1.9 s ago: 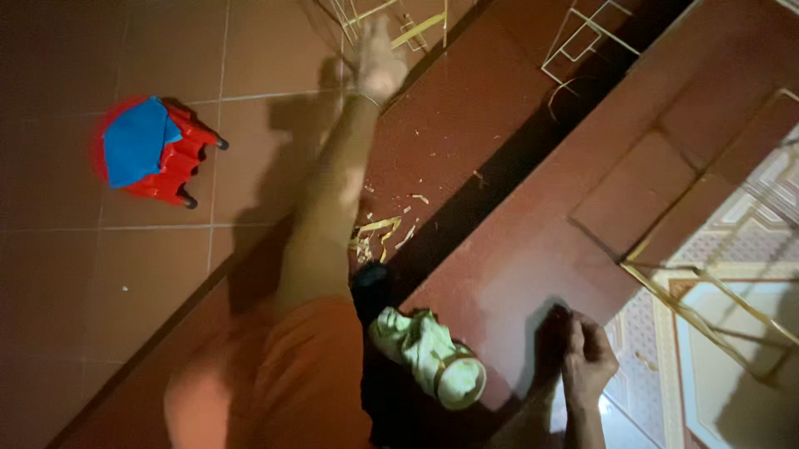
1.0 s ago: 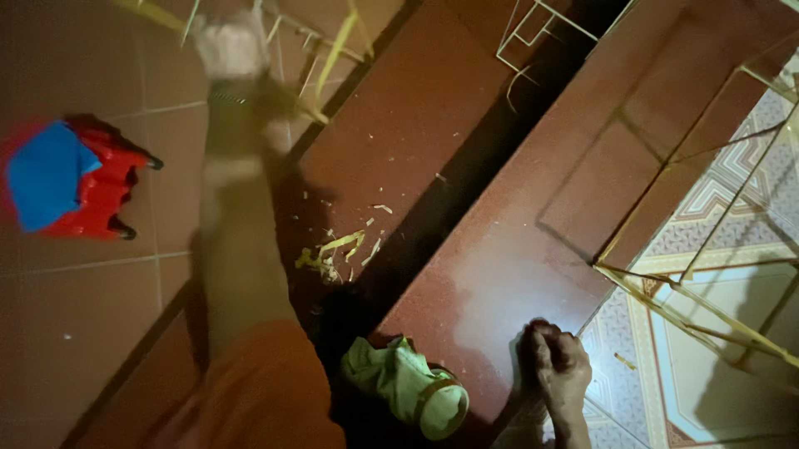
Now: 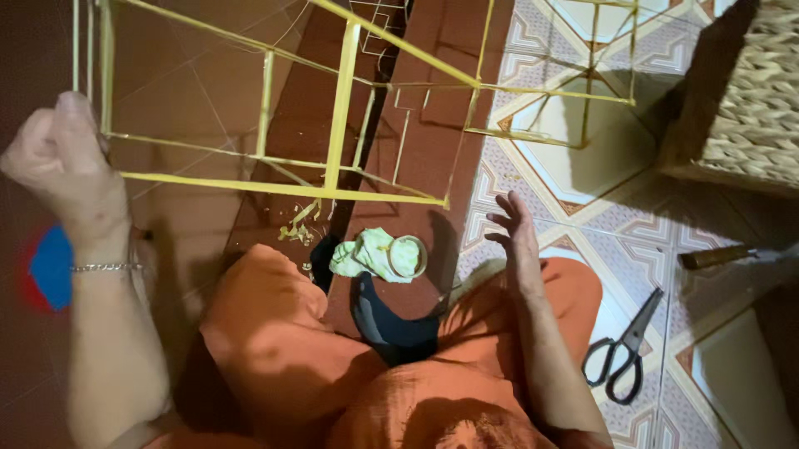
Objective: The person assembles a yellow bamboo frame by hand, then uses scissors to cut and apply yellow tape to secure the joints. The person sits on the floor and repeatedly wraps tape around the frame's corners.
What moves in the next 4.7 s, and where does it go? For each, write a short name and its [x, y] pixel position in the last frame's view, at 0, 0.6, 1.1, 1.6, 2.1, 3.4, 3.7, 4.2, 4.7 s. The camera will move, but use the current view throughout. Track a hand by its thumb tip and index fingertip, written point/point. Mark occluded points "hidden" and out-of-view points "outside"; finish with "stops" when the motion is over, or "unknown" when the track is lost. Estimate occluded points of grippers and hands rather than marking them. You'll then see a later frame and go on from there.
yellow box-shaped frame: [285, 100] [434, 133] [555, 158] [555, 143] [551, 138] [530, 155] [527, 151] [539, 155] [541, 156]
left hand: [67, 113]/[98, 150] [191, 134]/[202, 156] [374, 133]/[359, 133] [554, 219]/[573, 208] [570, 215]/[559, 214] [537, 81]/[534, 87] [534, 68]/[535, 84] [538, 120]/[533, 137] [526, 160]/[510, 158]
right hand: [524, 219]/[514, 196] [615, 274]/[626, 242] [741, 270]/[755, 258] [736, 237]/[735, 236] [642, 228]/[653, 230] [628, 258]/[651, 276] [626, 256]/[651, 272] [632, 245]/[660, 262] [628, 246]/[659, 268]

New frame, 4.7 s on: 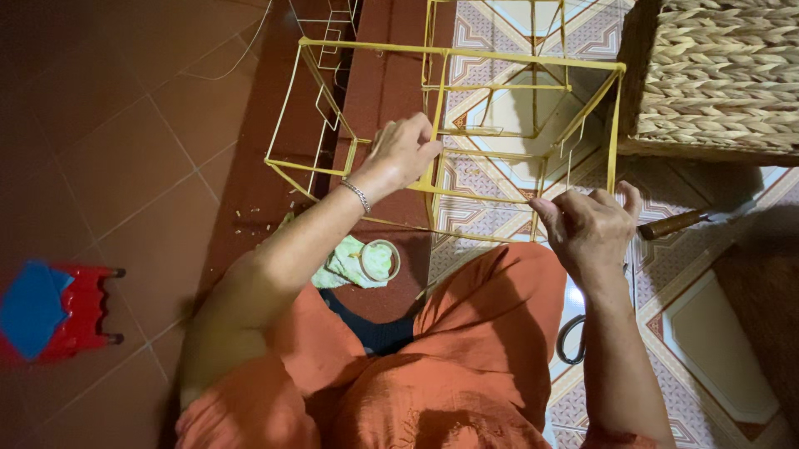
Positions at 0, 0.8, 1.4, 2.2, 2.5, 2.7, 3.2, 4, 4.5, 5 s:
left hand: [436, 144]/[422, 145] [424, 169]/[419, 181] [437, 159]/[415, 170] [445, 163]/[424, 160] [418, 187]/[415, 183] [414, 189]/[418, 187] [418, 197]/[418, 193] [441, 116]/[445, 134] [442, 117]/[438, 127] [454, 80]/[459, 92]
right hand: [530, 201]/[560, 215] [530, 196]/[565, 216] [531, 193]/[563, 213] [431, 187]/[436, 181] [433, 187]/[440, 186] [433, 188]/[440, 187] [437, 191]/[438, 192] [430, 189]/[437, 183] stops

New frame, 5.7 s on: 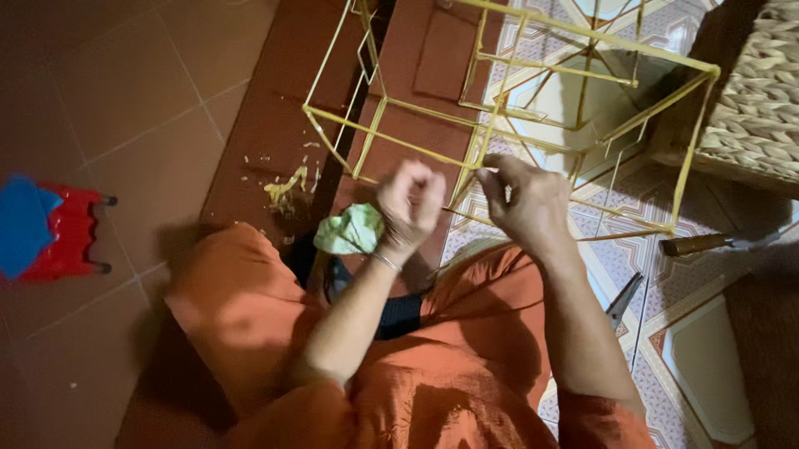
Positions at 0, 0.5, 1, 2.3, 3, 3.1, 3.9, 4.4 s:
yellow box-shaped frame: [497, 106] [496, 109] [489, 97] [455, 140] [488, 30] [497, 3] [490, 125] [479, 141]
left hand: [439, 173]/[435, 178] [466, 186]/[469, 173] [470, 138]/[465, 142] [449, 43]/[459, 27] outside outside [488, 68]/[482, 66] [482, 36]/[494, 52]
right hand: [478, 170]/[487, 163] [499, 168]/[495, 153] [565, 190]/[584, 183] [541, 291]/[525, 285] [571, 166]/[556, 171] [582, 133]/[567, 139] [625, 236]/[603, 239] [613, 235]/[594, 238]

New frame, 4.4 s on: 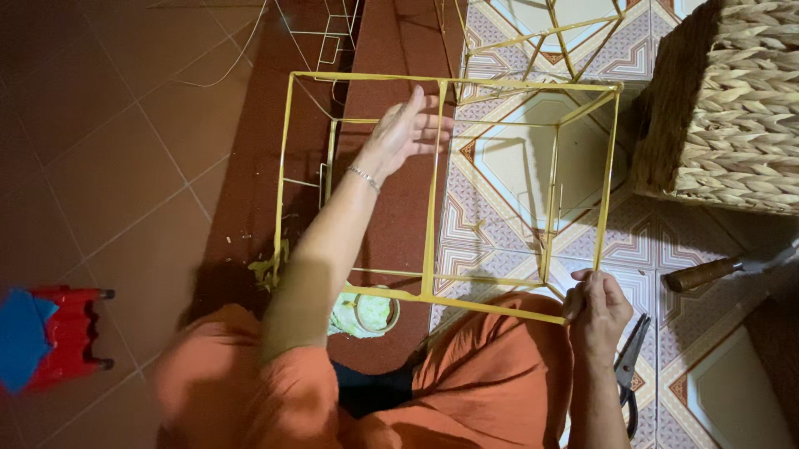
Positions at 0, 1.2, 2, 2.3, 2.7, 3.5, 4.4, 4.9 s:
left hand: [425, 94]/[442, 104] [435, 195]/[449, 195] [442, 187]/[440, 199] [440, 187]/[432, 206] [443, 209]/[425, 214] [436, 217]/[424, 197] [419, 266]/[423, 267] [433, 265]/[429, 262]
right hand: [594, 275]/[576, 279] [602, 256]/[584, 249] [549, 253]/[570, 242] [427, 254]/[438, 260] [431, 247]/[443, 256] [444, 261]/[460, 270] [449, 269]/[443, 261] [450, 269]/[462, 270]

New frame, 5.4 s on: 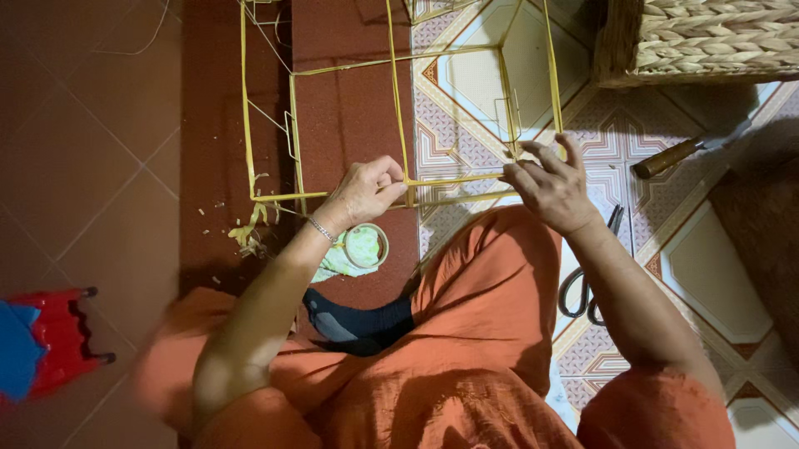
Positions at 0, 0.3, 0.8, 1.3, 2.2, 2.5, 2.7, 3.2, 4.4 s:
yellow box-shaped frame: [399, 87] [399, 88] [404, 87] [399, 97] [394, 99] [396, 98] [399, 95] [401, 108] [382, 133]
left hand: [402, 186]/[395, 181] [399, 185]/[391, 178] [485, 188]/[484, 179] [505, 172]/[509, 170] [510, 172]/[499, 179] [512, 173]/[503, 178] [519, 174]/[511, 175] [511, 192]/[512, 190] [370, 200]/[366, 205]
right hand: [506, 176]/[509, 167] [521, 171]/[532, 168] [523, 185]/[538, 146] [558, 159]/[562, 156] [544, 108]/[549, 118] [557, 90]/[543, 101] [558, 79]/[552, 91] [550, 93]/[557, 103] [483, 163]/[484, 163]

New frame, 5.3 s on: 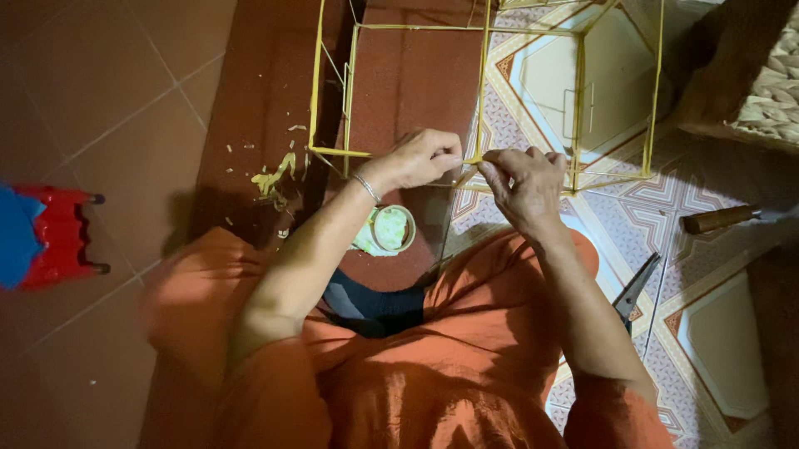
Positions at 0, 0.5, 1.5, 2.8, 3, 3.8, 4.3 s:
yellow box-shaped frame: [482, 75] [485, 71] [486, 82] [504, 36] [490, 45] outside outside
left hand: [457, 159]/[451, 162] [463, 156]/[455, 168] [392, 158]/[406, 135] [391, 160]/[381, 161] [389, 155]/[373, 161] [418, 78]/[402, 84] [502, 117]/[509, 110]
right hand: [481, 167]/[489, 164] [475, 160]/[487, 159] [471, 160]/[494, 168] [473, 167]/[488, 165] [477, 154]/[489, 151] [545, 49]/[557, 39] [593, 77]/[605, 66]

